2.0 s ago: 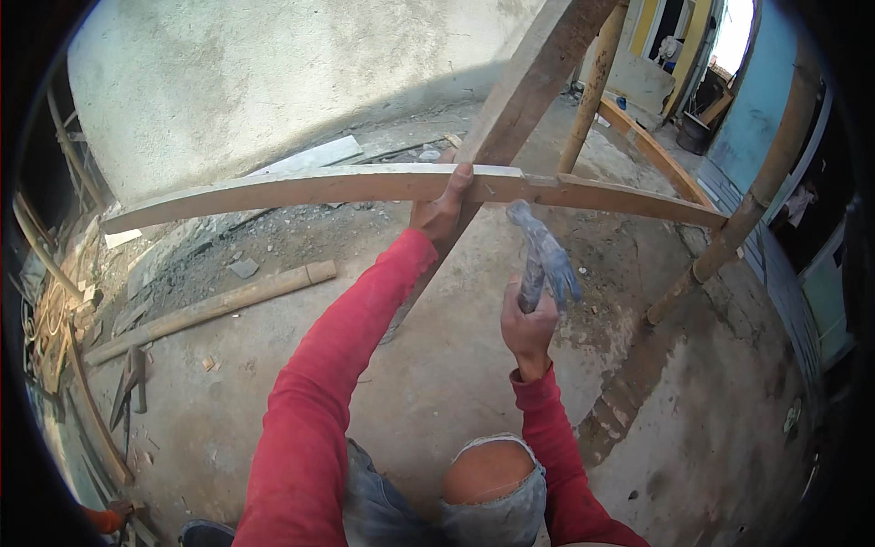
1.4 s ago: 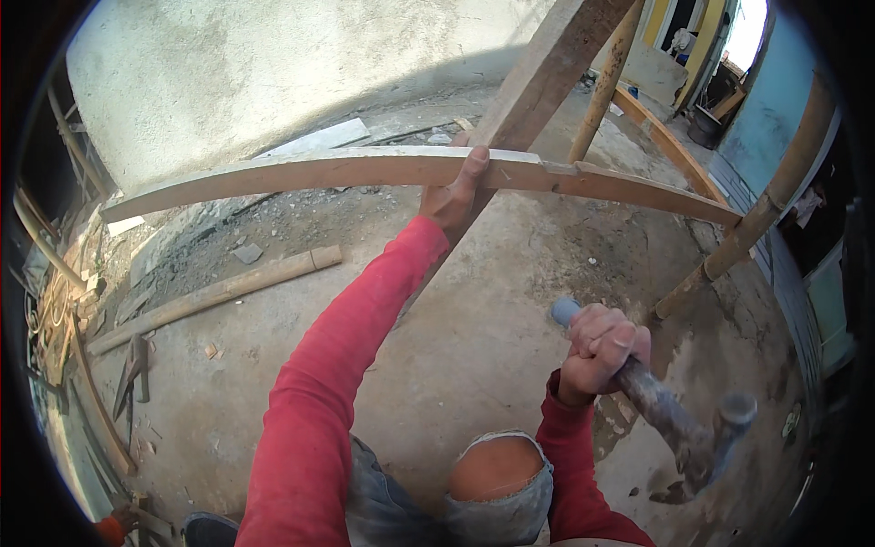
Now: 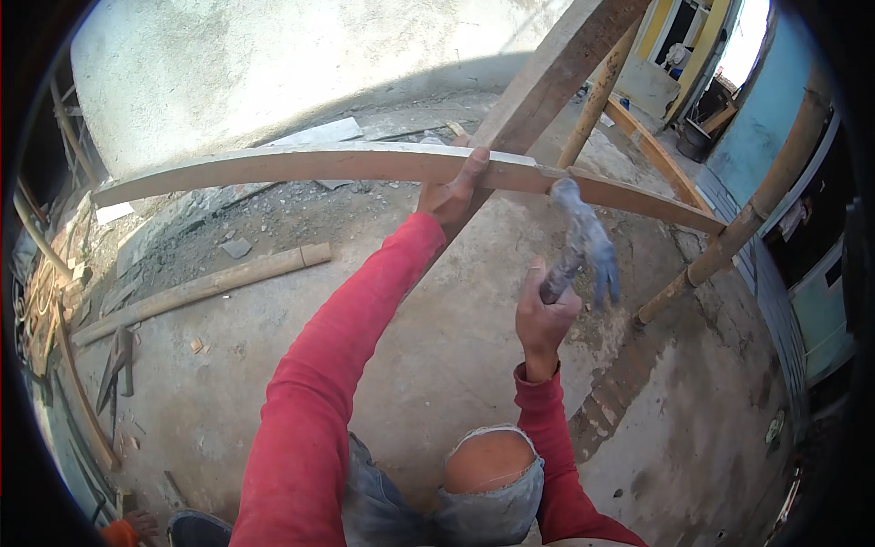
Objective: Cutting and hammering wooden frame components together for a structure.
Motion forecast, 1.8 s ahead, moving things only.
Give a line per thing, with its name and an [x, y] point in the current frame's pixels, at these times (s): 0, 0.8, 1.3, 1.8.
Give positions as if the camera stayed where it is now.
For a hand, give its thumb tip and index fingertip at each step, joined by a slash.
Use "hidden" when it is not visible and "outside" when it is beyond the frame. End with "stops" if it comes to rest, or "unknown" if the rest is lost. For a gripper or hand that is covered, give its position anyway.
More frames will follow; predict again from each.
claw hammer: [574, 256] [591, 384] [558, 272] [520, 225]
right hand: [535, 256]/[532, 277] [553, 282]/[549, 285] [524, 265]/[530, 269] [517, 255]/[527, 257]

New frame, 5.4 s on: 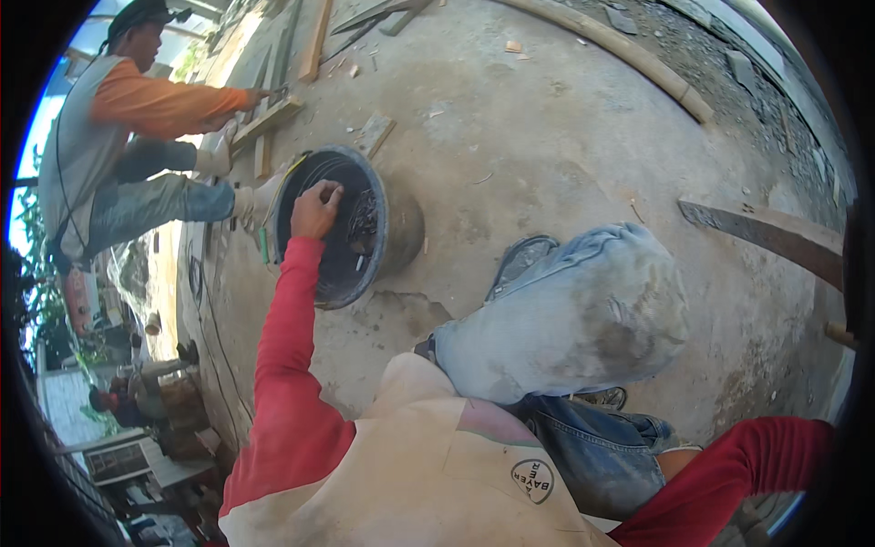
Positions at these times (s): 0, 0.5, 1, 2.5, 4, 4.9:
claw hammer: hidden hidden hidden [525, 140] [788, 410] [799, 385]
left hand: [337, 190]/[333, 189] [380, 274]/[379, 273] [399, 307]/[394, 312] [489, 268]/[495, 261] unknown

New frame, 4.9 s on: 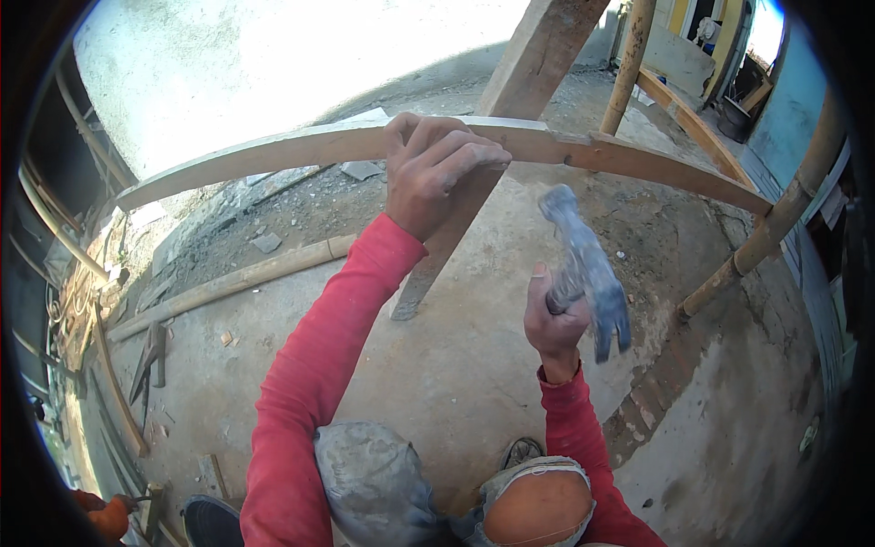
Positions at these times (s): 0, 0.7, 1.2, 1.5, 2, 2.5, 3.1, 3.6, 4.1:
claw hammer: [574, 273] [595, 306] [581, 314] [603, 330] [601, 375] [580, 266] [539, 226] [681, 413] [438, 254]
left hand: [491, 163]/[504, 158] [477, 172]/[464, 152] [468, 122]/[482, 130] [466, 125]/[479, 130] [485, 117]/[492, 125] [475, 127]/[488, 129] [479, 123]/[496, 130] [483, 121]/[495, 125] [416, 143]/[483, 132]
right hand: [542, 273]/[543, 299] [540, 286]/[543, 302] [540, 270]/[538, 297] [550, 282]/[545, 309] [554, 283]/[545, 301] [550, 274]/[542, 300] [543, 265]/[542, 296] [620, 294]/[594, 325] [459, 307]/[482, 285]

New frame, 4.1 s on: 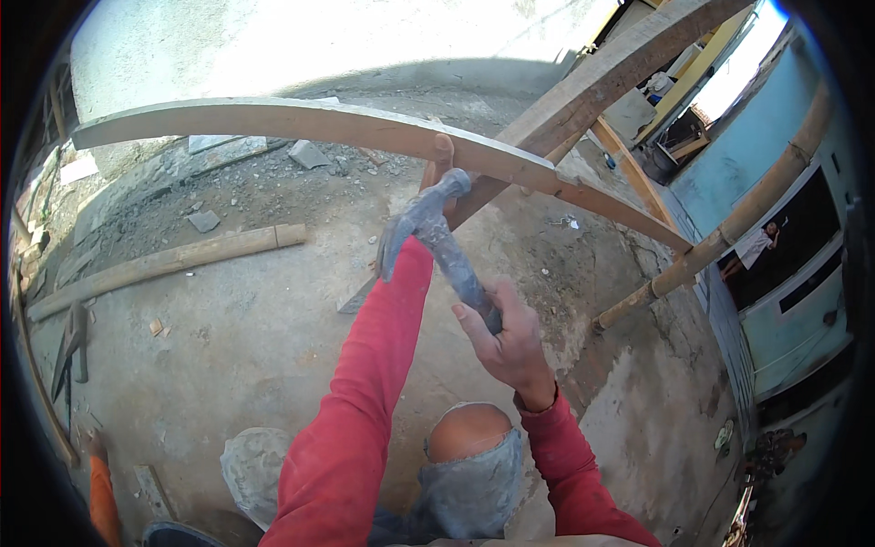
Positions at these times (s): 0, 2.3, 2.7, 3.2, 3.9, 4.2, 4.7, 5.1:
claw hammer: [448, 256] [592, 405] [534, 236] [594, 311] [592, 358] [577, 332] [520, 249] [481, 284]
left hand: [427, 148]/[472, 150] [453, 137]/[462, 140] [459, 136]/[473, 152] [451, 138]/[465, 143] [452, 139]/[467, 142] [455, 138]/[467, 144] [445, 137]/[463, 143] [476, 137]/[472, 170]
right hand: [468, 304]/[484, 287] [564, 336]/[543, 337] [537, 286]/[529, 302] [546, 288]/[536, 295] [545, 286]/[524, 301] [518, 271]/[513, 293] [502, 268]/[498, 289] [466, 281]/[469, 296]

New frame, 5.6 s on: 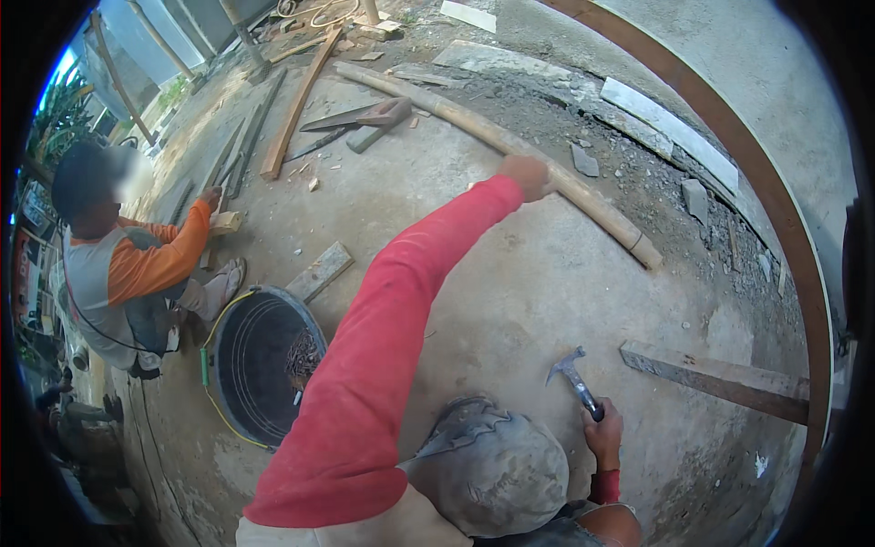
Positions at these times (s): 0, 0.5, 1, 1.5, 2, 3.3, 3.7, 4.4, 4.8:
wooden-handled hand saw: [355, 118] [384, 112] [400, 97] hidden hidden hidden hidden hidden hidden
left hand: [547, 191]/[532, 180] [383, 135]/[374, 109] [360, 111]/[364, 95] [587, 533]/[664, 458] unknown
right hand: [590, 408]/[595, 405] [647, 472]/[645, 476] [677, 451]/[677, 453] unknown

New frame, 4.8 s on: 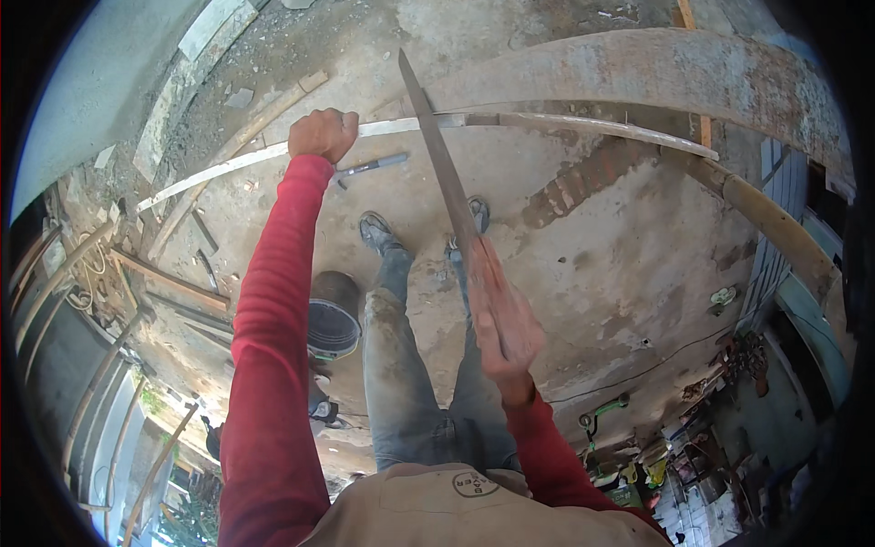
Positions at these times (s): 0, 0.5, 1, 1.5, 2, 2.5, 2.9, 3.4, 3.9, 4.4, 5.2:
wooden-handled hand saw: [461, 219] [465, 133] [481, 245] [471, 214] [463, 134] [457, 152] [475, 215] [489, 249] [456, 130] [468, 203] [495, 255]
right hand: [483, 270]/[492, 229] [489, 229]/[495, 188] [482, 242]/[480, 206] [507, 297]/[508, 258] [490, 231]/[493, 201] [498, 244]/[494, 210] [508, 274]/[508, 242] [517, 321]/[513, 282] [493, 239]/[495, 204] [506, 304]/[507, 272] [511, 320]/[507, 292]

